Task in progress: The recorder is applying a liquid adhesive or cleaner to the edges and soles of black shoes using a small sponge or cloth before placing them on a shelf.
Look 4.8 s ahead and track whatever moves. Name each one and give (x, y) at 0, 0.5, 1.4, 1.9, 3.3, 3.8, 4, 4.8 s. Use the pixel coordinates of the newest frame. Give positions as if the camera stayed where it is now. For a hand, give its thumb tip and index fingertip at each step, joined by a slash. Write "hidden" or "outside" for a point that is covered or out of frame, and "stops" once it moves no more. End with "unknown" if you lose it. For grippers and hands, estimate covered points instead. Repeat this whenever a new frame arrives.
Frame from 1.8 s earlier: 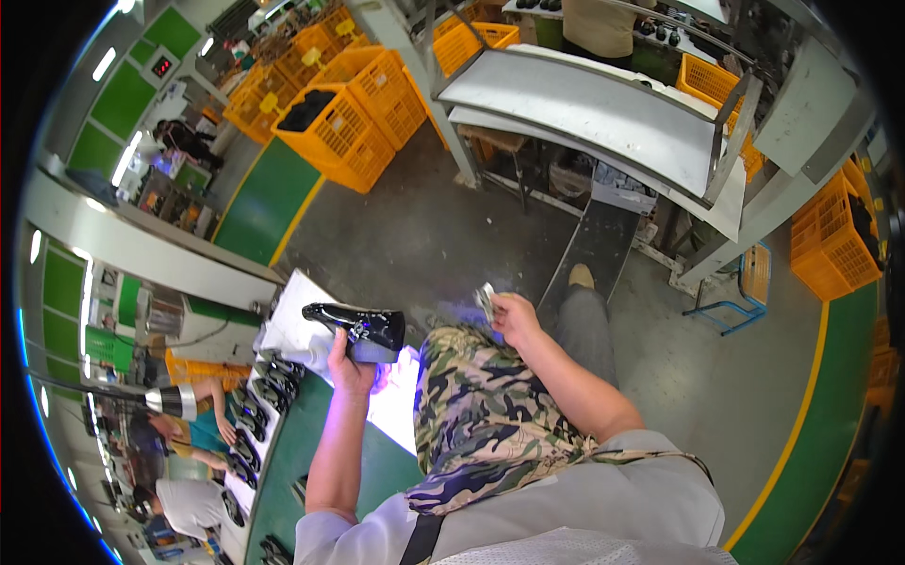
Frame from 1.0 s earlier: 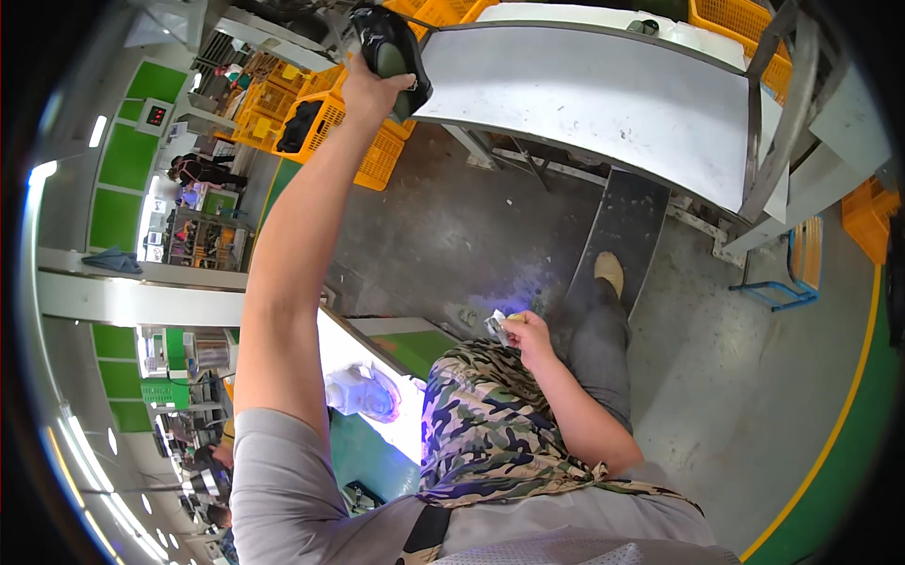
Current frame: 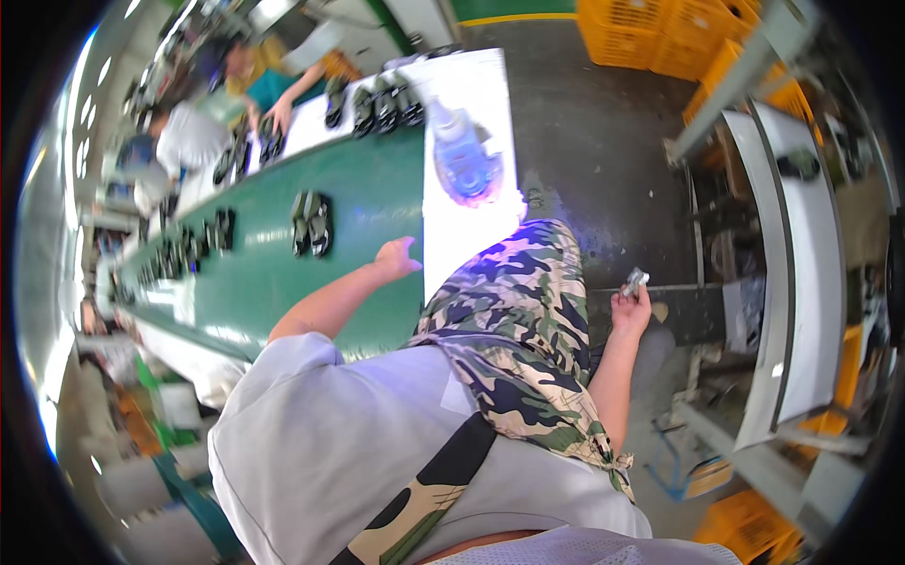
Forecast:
small cloth-wrapped sponge applicator: (633, 282) (641, 238) (622, 222) (614, 225) (537, 178) (524, 194) (530, 186) (520, 210)
glossy black shoe: (320, 223) (320, 223) (345, 244) (361, 253) (455, 234) (489, 221) (492, 231) (481, 234)
left hand: (419, 267)/(412, 241) (373, 261)/(359, 255) (357, 249)/(362, 236) (380, 258)/(365, 257) (477, 214)/(483, 187) (484, 239)/(498, 201) (475, 262)/(487, 231) (470, 258)/(509, 230)
right hand: (641, 283)/(636, 279) (653, 238)/(646, 236) (635, 217)/(629, 217) (624, 221)/(619, 221) (535, 182)/(546, 177) (523, 199)/(536, 194) (529, 194)/(544, 190) (523, 217)/(534, 215)

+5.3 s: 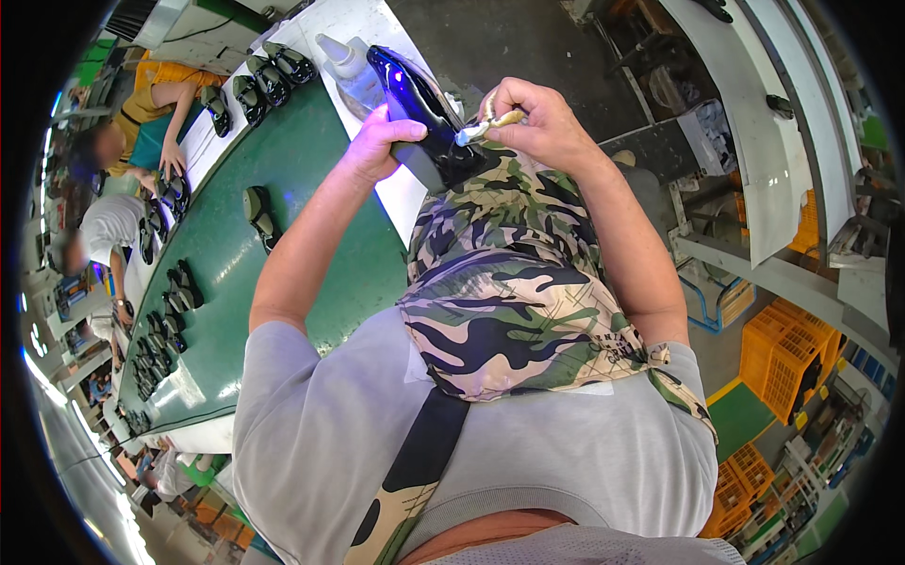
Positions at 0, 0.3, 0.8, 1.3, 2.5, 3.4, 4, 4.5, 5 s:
small cloth-wrapped sponge applicator: (485, 126) (504, 111) (506, 107) (540, 124) (591, 130) (601, 141) (616, 126) (590, 115) (584, 124)
glossy black shoe: (421, 119) (409, 115) (412, 110) (434, 83) hidden hidden hidden hidden hidden
glossy black shoe: (260, 218) (260, 218) (260, 218) (260, 218) (260, 218) (260, 218) (279, 189) (311, 191) (322, 222)
left hand: (423, 131)/(432, 99) (395, 121)/(414, 90) (402, 120)/(415, 83) (461, 120)/(452, 77) unknown
right hand: (494, 135)/(508, 124) (506, 119)/(522, 111) (506, 109)/(520, 105) (543, 126)/(556, 126) (596, 134)/(599, 139) (610, 139)/(606, 137) (627, 123)/(621, 121) (600, 110)/(599, 112) (592, 118)/(592, 120)

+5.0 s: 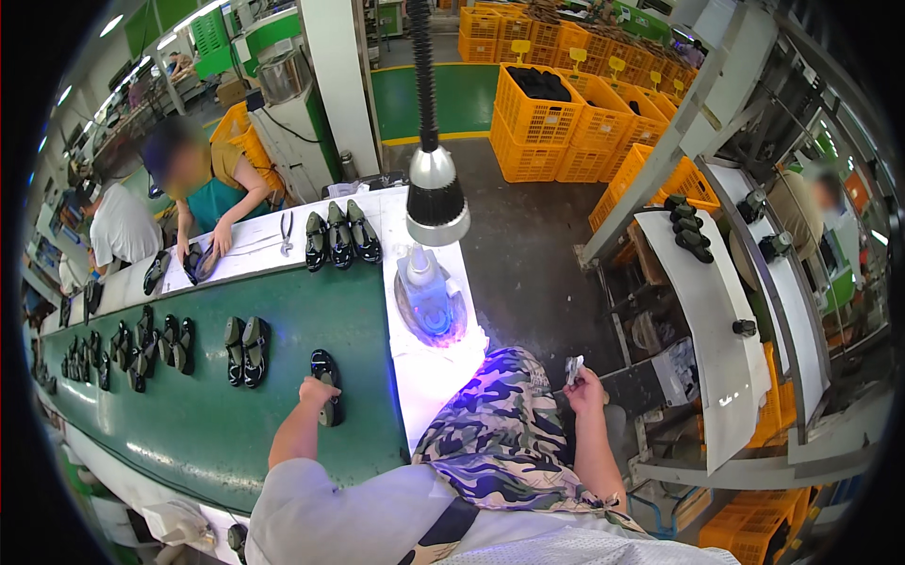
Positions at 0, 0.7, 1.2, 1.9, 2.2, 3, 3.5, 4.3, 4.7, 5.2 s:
small cloth-wrapped sponge applicator: (574, 370) (575, 350) (542, 310) (529, 333) (532, 333) (545, 317) (535, 322) (518, 381) (532, 389) (546, 374)
glossy black shoe: (327, 387) (445, 352) (517, 370) (526, 366) (517, 350) (521, 356) (516, 375) (511, 368) (514, 369) (519, 364)
left hand: (338, 396)/(314, 381) (423, 347)/(430, 328) (486, 345)/(489, 321) (493, 346)/(501, 323) (489, 363)/(492, 328) (482, 388)/(489, 347) (483, 395)/(498, 363) (479, 361)/(496, 345) (485, 363)/(498, 346) (471, 344)/(490, 332)
right hand: (582, 366)/(582, 367) (581, 348)/(585, 348) (542, 315)/(552, 309) (528, 334)/(538, 329) (532, 334)/(542, 329) (545, 322)/(557, 319) (536, 327)/(549, 326) (520, 387)/(535, 381) (535, 397)/(551, 393) (548, 379)/(559, 377)

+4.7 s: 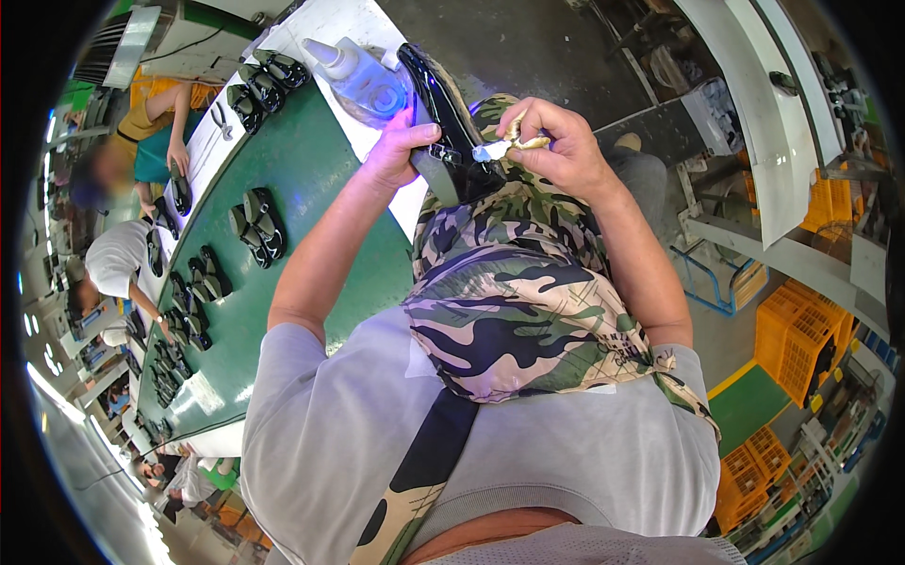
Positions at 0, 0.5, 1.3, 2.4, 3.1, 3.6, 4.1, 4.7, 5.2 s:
small cloth-wrapped sponge applicator: (505, 145) (521, 119) (536, 116) (584, 127) (583, 128) (590, 129) (592, 132) (600, 140) (616, 141)
glossy black shoe: (445, 127) (431, 116) (432, 94) hidden hidden hidden hidden hidden hidden
left hand: (436, 128)/(456, 101) (405, 112)/(434, 87) (465, 131)/(435, 82) unknown
right hand: (513, 155)/(534, 145) (526, 126)/(543, 120) (529, 118)/(544, 114) (588, 126)/(595, 127) (587, 128)/(593, 126) (591, 127)/(597, 125) (597, 129)/(603, 128) (606, 143)/(604, 144) (623, 136)/(620, 134)

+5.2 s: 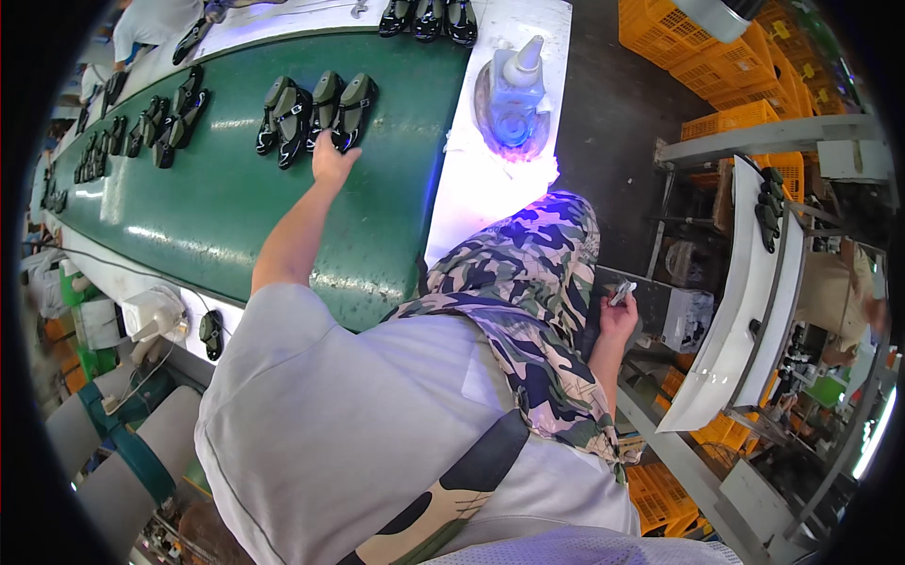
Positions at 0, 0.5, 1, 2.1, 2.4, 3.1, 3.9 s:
small cloth-wrapped sponge applicator: (622, 292) (620, 287) (623, 268) (642, 189) (630, 190) (661, 180) (610, 226)
glossy black shoe: (353, 112) (367, 128) (394, 226) (596, 205) (601, 221) (633, 239) (627, 233)
left hand: (357, 151)/(328, 131) (376, 138)/(366, 124) (388, 245)/(366, 207) (559, 192)/(590, 162) (570, 200)/(590, 162) (543, 231)/(565, 200) (561, 218)/(584, 205)
right hand: (630, 293)/(629, 290) (629, 288)/(628, 286) (632, 268)/(630, 268) (642, 186)/(651, 192) (632, 187)/(640, 190) (657, 186)/(669, 190) (612, 231)/(625, 236)

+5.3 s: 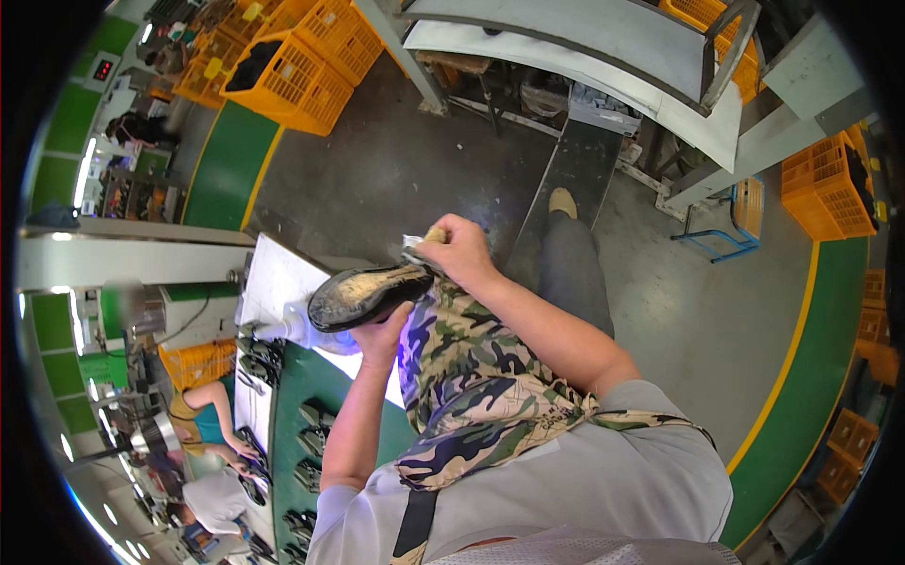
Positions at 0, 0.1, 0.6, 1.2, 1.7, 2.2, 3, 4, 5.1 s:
small cloth-wrapped sponge applicator: (421, 246) (435, 238) (509, 211) (507, 206) (498, 222) (381, 289) (351, 317) (327, 319) (308, 303)
glossy black shoe: (371, 297) (378, 281) (422, 87) hidden hidden hidden hidden hidden hidden
glossy black shoe: (287, 450) (287, 450) (287, 450) (287, 450) (287, 450) (291, 437) (330, 438) (323, 404) (334, 378)
left hand: (410, 305)/(384, 281) (418, 291)/(396, 264) (442, 103)/(419, 82) (470, 199)/(457, 160) (360, 432)/(346, 441) (341, 385)/(331, 398) (416, 406)/(404, 420) (343, 381)/(315, 371) (379, 377)/(356, 335)
right hand: (420, 249)/(433, 246) (437, 239)/(450, 237) (509, 206)/(516, 207) (515, 200)/(519, 199) (499, 213)/(499, 212) (381, 283)/(385, 278) (353, 316)/(351, 315) (330, 319)/(329, 309) (313, 306)/(313, 293)

